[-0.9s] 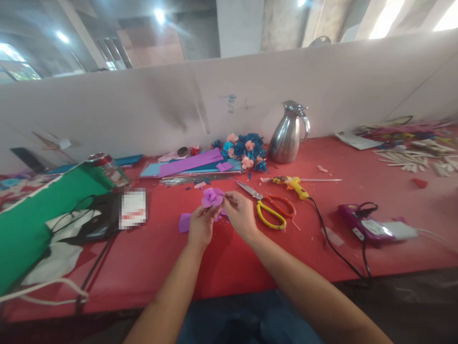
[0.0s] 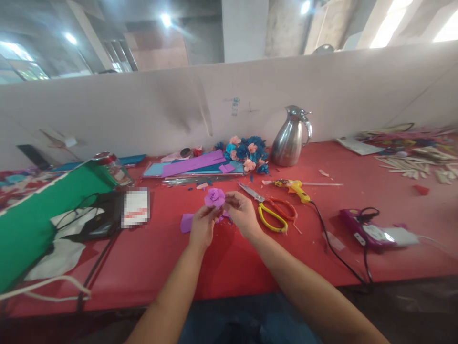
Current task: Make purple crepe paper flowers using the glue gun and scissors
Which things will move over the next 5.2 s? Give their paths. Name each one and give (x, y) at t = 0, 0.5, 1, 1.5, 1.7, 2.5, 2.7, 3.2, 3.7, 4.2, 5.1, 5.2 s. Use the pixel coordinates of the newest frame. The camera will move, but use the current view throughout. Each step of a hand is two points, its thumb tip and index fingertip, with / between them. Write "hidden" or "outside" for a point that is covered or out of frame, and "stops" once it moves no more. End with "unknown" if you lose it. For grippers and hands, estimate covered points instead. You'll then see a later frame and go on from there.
purple crepe paper flower: (215, 198) (217, 199) (216, 199) (217, 200) (217, 199) (220, 196) (221, 197) (223, 194) (221, 196) (219, 197) (216, 201) (216, 200)
right hand: (222, 204)/(221, 198) (218, 204)/(218, 204) (217, 207)/(218, 207) (218, 207)/(217, 208) (217, 207)/(217, 208) (219, 206)/(220, 204) (219, 207)/(219, 204) (220, 204)/(221, 201) (220, 207)/(220, 205) (218, 208)/(218, 208) stops

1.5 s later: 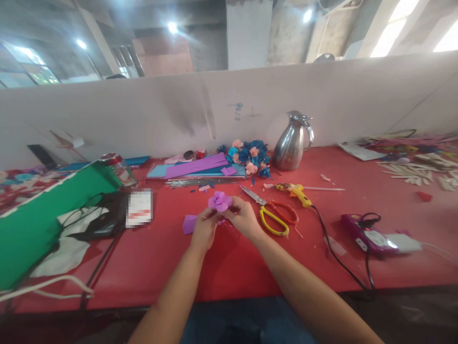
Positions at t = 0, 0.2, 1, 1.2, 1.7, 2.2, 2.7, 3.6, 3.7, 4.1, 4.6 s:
left hand: (226, 212)/(224, 210) (226, 212)/(225, 210) (225, 212)/(223, 207) (221, 210)/(219, 206) (216, 206)/(218, 207) (225, 212)/(226, 208) (225, 213)/(225, 209) (225, 212)/(226, 207) (225, 212)/(225, 205) (221, 210)/(221, 202) (217, 210)/(216, 201)
right hand: (220, 209)/(219, 210) (220, 209)/(220, 209) (222, 208)/(223, 206) (221, 209)/(222, 206) (223, 206)/(224, 203) (222, 209)/(223, 207) (221, 210)/(220, 209) (223, 207)/(218, 212) (224, 206)/(220, 213) (222, 205)/(219, 214) (216, 211)/(213, 217)

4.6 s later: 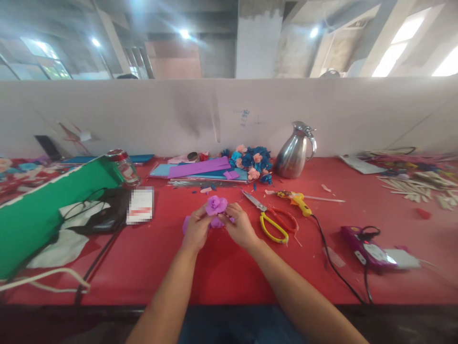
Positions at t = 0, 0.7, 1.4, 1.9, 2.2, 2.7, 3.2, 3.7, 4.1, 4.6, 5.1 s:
left hand: (219, 212)/(219, 203) (220, 210)/(222, 204) (220, 213)/(222, 205) (220, 213)/(223, 206) (221, 213)/(223, 207) (221, 213)/(223, 207) (219, 212)/(220, 203) (219, 211)/(223, 206) (219, 214)/(220, 213) (220, 214)/(219, 210) (220, 212)/(222, 208)
right hand: (219, 213)/(215, 219) (221, 211)/(223, 215) (228, 207)/(228, 213) (228, 205)/(228, 211) (229, 204)/(228, 209) (230, 205)/(230, 212) (223, 214)/(222, 211) (218, 215)/(220, 219) (217, 218)/(219, 221) (219, 216)/(218, 216) (220, 213)/(220, 216)

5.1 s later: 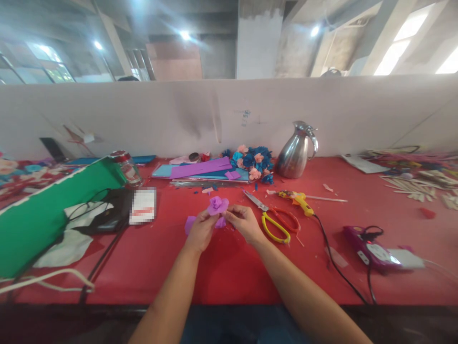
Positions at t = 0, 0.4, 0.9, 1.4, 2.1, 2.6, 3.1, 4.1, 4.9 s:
purple crepe paper flower: (217, 204) (217, 206) (217, 213) (216, 205) (209, 198) (217, 196) (215, 194) (217, 196) (219, 196)
purple crepe paper petal: (223, 205) (224, 207) (225, 213) (224, 206) (224, 213) (229, 216) stops
yellow hot glue gun: (300, 201) (300, 201) (300, 201) (300, 201) (300, 201) (300, 201) hidden hidden (239, 214)
right hand: (222, 213)/(221, 216) (220, 216)/(222, 220) (220, 218)/(222, 222) (220, 214)/(223, 221) (219, 217)/(218, 220) (275, 194)/(276, 191) unknown

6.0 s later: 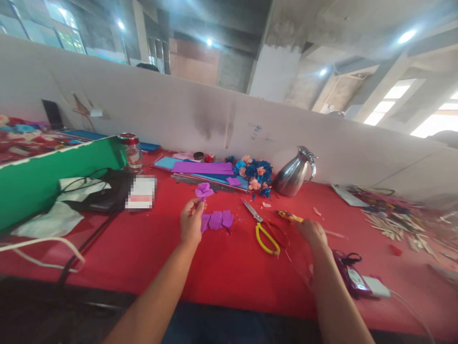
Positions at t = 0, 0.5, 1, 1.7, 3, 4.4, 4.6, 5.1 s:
purple crepe paper flower: (204, 191) (199, 189) (205, 190) (208, 192) (220, 197) stops
purple crepe paper petal: (227, 219) (227, 219) (222, 219) (225, 205) (230, 202) stops
left hand: (205, 202)/(203, 201) (202, 201)/(199, 200) (207, 203)/(204, 204) (212, 204)/(207, 204) (222, 210)/(222, 206) (219, 210)/(217, 206) (217, 210)/(216, 207) (214, 208)/(215, 207)
right hand: (293, 220)/(301, 226) (225, 213)/(220, 213) (221, 217)/(219, 216) (229, 207)/(228, 199) (224, 206)/(225, 209) stops

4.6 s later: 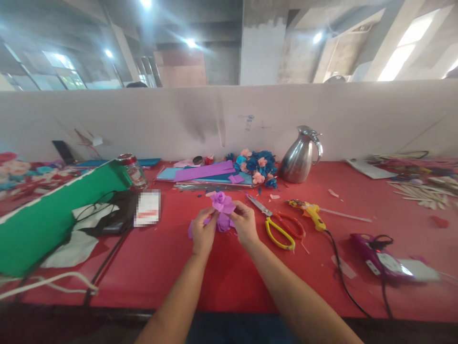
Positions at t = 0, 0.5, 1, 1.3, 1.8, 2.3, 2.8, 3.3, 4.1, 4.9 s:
purple crepe paper petal: (228, 205) (228, 207) (229, 206) (228, 205) (228, 206) (228, 206) (220, 202) (217, 204) (223, 204) (223, 207)

